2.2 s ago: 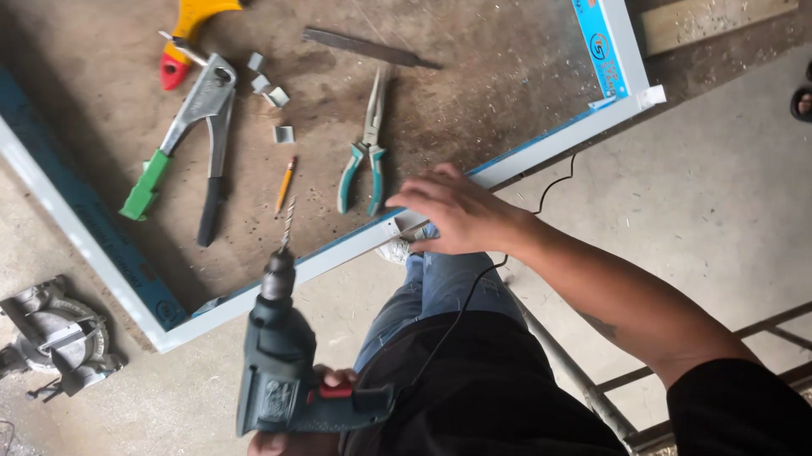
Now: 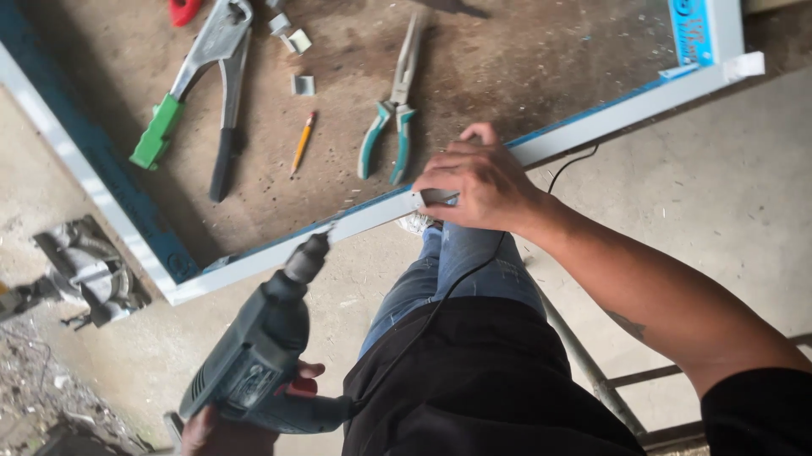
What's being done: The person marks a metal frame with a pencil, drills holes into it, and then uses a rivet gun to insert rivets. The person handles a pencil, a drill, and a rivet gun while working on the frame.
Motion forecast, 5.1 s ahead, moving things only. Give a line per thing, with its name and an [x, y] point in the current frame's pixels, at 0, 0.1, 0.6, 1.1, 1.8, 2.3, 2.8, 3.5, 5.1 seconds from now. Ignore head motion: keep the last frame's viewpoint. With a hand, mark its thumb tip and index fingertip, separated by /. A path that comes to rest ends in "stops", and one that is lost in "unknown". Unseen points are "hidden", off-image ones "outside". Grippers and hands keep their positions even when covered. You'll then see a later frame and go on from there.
dark teal electric drill: [251, 355] [255, 353] [303, 313] [304, 307] [344, 301] [344, 287] [355, 279] [333, 284] outside
left hand: [205, 407]/[275, 345] [207, 406]/[265, 342] [279, 355]/[307, 292] [299, 348]/[304, 278] [373, 336]/[348, 233] [386, 314]/[352, 221] [398, 313]/[363, 221] [363, 337]/[343, 239] [261, 127]/[180, 83]

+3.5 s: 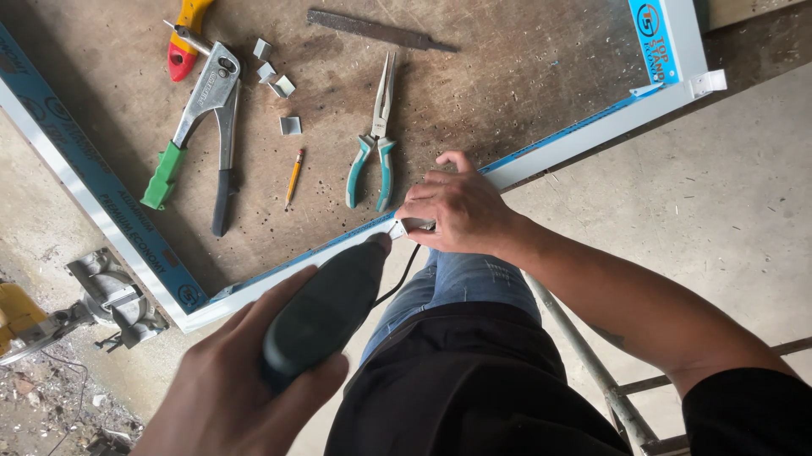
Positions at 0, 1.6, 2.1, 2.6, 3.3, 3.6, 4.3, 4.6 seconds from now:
dark teal electric drill: [325, 308] outside outside hidden hidden hidden hidden hidden
rivet gun with green and black handles: [203, 127] [203, 127] [212, 136] [157, 156] [282, 343] [342, 334] [377, 322] [384, 319]
left hand: [333, 366]/[316, 274] [255, 163]/[180, 130] [257, 134]/[180, 84] [196, 153]/[119, 119] [221, 347]/[281, 298] [292, 309]/[354, 277] [364, 281]/[393, 289] [377, 268]/[397, 293]

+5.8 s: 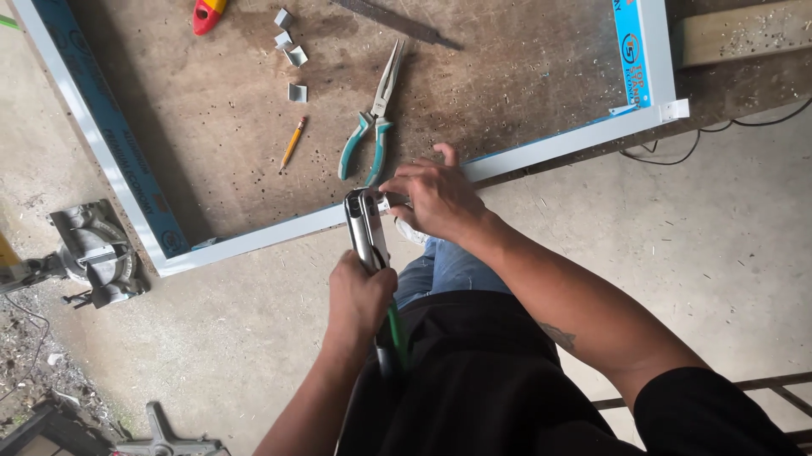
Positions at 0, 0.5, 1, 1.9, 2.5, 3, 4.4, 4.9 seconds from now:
rivet gun with green and black handles: [376, 272] [363, 288] [362, 284] [381, 281] [399, 274] [401, 274] [397, 283] [397, 285]
left hand: [384, 276]/[379, 272] [378, 290]/[376, 290] [373, 278]/[372, 279] [369, 239]/[409, 287] [385, 237]/[422, 280] [400, 234]/[422, 270] [352, 234]/[413, 266] [356, 234]/[418, 269]

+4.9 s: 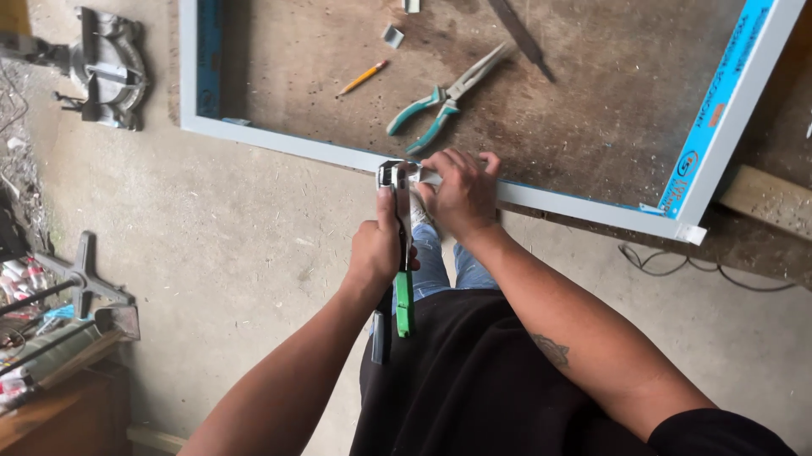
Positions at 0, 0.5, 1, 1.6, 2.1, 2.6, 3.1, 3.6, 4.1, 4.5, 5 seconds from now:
rivet gun with green and black handles: [392, 250] [400, 245] [409, 247] [412, 233] [413, 226] [396, 233] [221, 193] [312, 40] outside outside outside
small aluminum angle bracket: [393, 37] [393, 37] [393, 37] [393, 37] [393, 37] [393, 37] [393, 37] [393, 37] [393, 37] [397, 37] [197, 55]
left hand: [383, 188]/[415, 246] [396, 188]/[417, 238] [391, 198]/[419, 244] [394, 196]/[421, 237] [387, 198]/[419, 233] [359, 208]/[410, 247] [233, 221]/[231, 194] [287, 81]/[296, 56] outside outside [135, 67]/[152, 49]
right hand: [421, 188]/[424, 165] [411, 270]/[434, 209] [390, 323]/[411, 281] [402, 307]/[405, 305] [401, 292]/[415, 286] [408, 283]/[408, 277] [412, 209]/[426, 184] [413, 177]/[422, 159] [483, 77]/[498, 43] [381, 38]/[403, 50] [206, 69]/[208, 74]

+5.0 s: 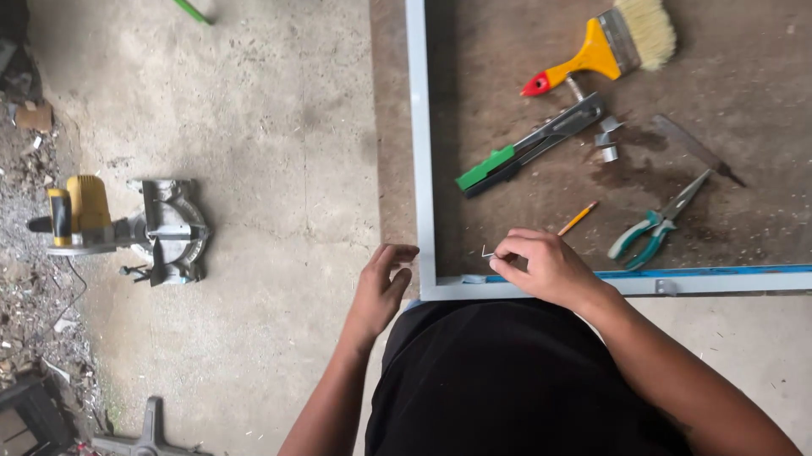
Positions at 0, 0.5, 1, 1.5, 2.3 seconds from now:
small aluminum angle bracket: [488, 253] [484, 287] hidden hidden hidden
left hand: [409, 272]/[417, 252] [482, 292]/[494, 298] [662, 317]/[656, 313] outside outside
right hand: [495, 262]/[501, 266] [482, 300]/[487, 303] outside outside outside

